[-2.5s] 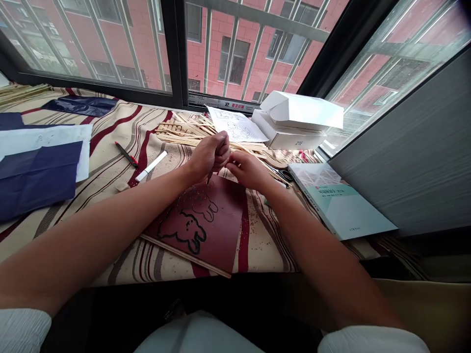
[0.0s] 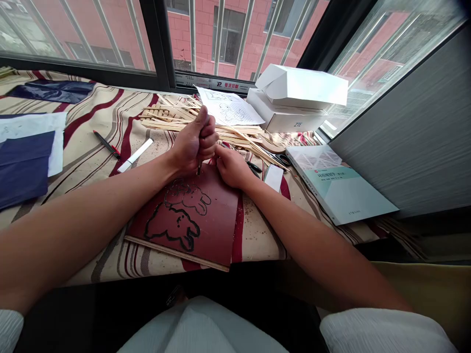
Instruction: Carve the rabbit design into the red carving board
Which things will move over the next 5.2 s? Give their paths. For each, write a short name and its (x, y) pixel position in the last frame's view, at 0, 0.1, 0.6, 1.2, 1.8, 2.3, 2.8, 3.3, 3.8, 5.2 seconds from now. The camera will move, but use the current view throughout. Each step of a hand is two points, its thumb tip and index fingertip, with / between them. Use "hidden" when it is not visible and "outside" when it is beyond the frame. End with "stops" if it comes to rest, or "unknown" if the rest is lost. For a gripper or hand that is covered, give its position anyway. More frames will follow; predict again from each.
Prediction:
left hand: (209, 100)/(201, 132) (215, 106)/(208, 136) (210, 100)/(202, 132) (199, 84)/(204, 122) (222, 105)/(212, 138) (183, 103)/(193, 132) (211, 106)/(204, 136) (204, 105)/(203, 137) (204, 103)/(201, 135) (199, 97)/(200, 135)

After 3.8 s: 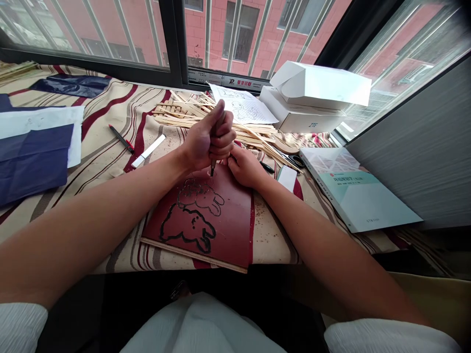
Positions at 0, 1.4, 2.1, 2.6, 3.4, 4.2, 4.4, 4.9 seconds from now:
left hand: (221, 99)/(217, 132) (217, 93)/(215, 132) (229, 103)/(225, 134) (246, 114)/(235, 140) (218, 101)/(218, 131) (221, 100)/(219, 133) (223, 104)/(221, 133) (199, 98)/(208, 132)

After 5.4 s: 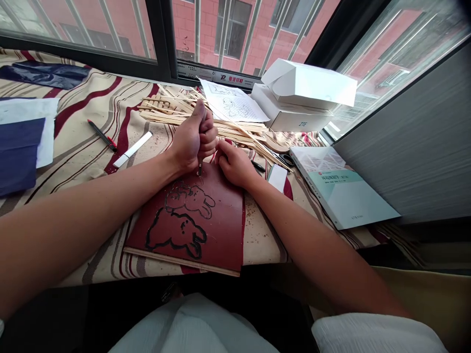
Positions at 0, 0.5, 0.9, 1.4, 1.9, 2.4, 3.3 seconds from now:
carving knife with wooden handle: (199, 166) (203, 169) (202, 171) (201, 173) (200, 167) (199, 161) (189, 137)
red carving board with rabbit design: (191, 215) (191, 216) (193, 217) (193, 217) (193, 216) (191, 219) (200, 219)
left hand: (199, 98)/(202, 129) (243, 102)/(222, 145) (213, 86)/(205, 131) (253, 125)/(224, 150) (221, 93)/(211, 138) (231, 107)/(209, 133) (192, 157)/(196, 158)
right hand: (221, 159)/(212, 157) (218, 157)/(216, 159) (222, 160)/(215, 158) (216, 157)/(218, 162) (221, 157)/(212, 157) (228, 150)/(218, 139) (171, 125)/(178, 129)

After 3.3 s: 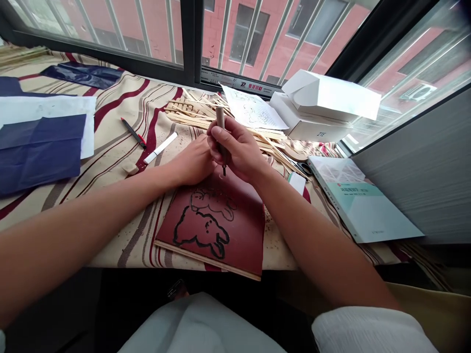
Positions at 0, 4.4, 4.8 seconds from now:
right hand: (210, 128)/(211, 132) (201, 107)/(211, 138) (218, 106)/(221, 136)

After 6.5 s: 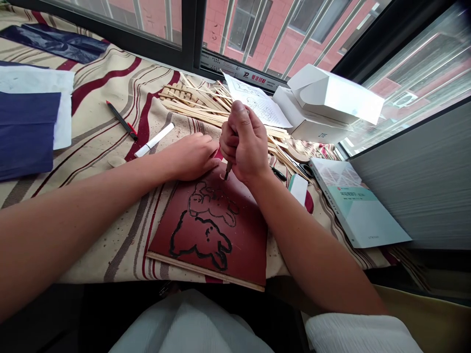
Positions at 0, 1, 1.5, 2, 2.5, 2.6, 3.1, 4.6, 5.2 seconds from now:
carving knife with wooden handle: (229, 167) (227, 169) (225, 168) (226, 171) (227, 172) (232, 177) (228, 169) (220, 174) (225, 173)
right hand: (250, 77)/(240, 128) (231, 79)/(230, 126) (212, 86)/(221, 127) (222, 89)/(228, 135) (241, 81)/(238, 140) (252, 81)/(246, 144) (243, 81)/(240, 135) (186, 106)/(213, 141) (194, 143)/(223, 164)

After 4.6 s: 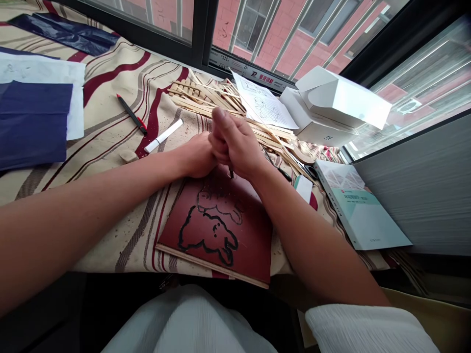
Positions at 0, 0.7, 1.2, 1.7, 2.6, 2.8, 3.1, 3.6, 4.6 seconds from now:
carving knife with wooden handle: (231, 171) (236, 170) (241, 169) (243, 161) (246, 139) (243, 138) (228, 126) (232, 127) (228, 126)
red carving board with rabbit design: hidden hidden (217, 221) (223, 216) (226, 217) (217, 216) (209, 202) stops
right hand: (203, 102)/(225, 138) (211, 139)/(234, 161) (268, 79)/(251, 136) unknown

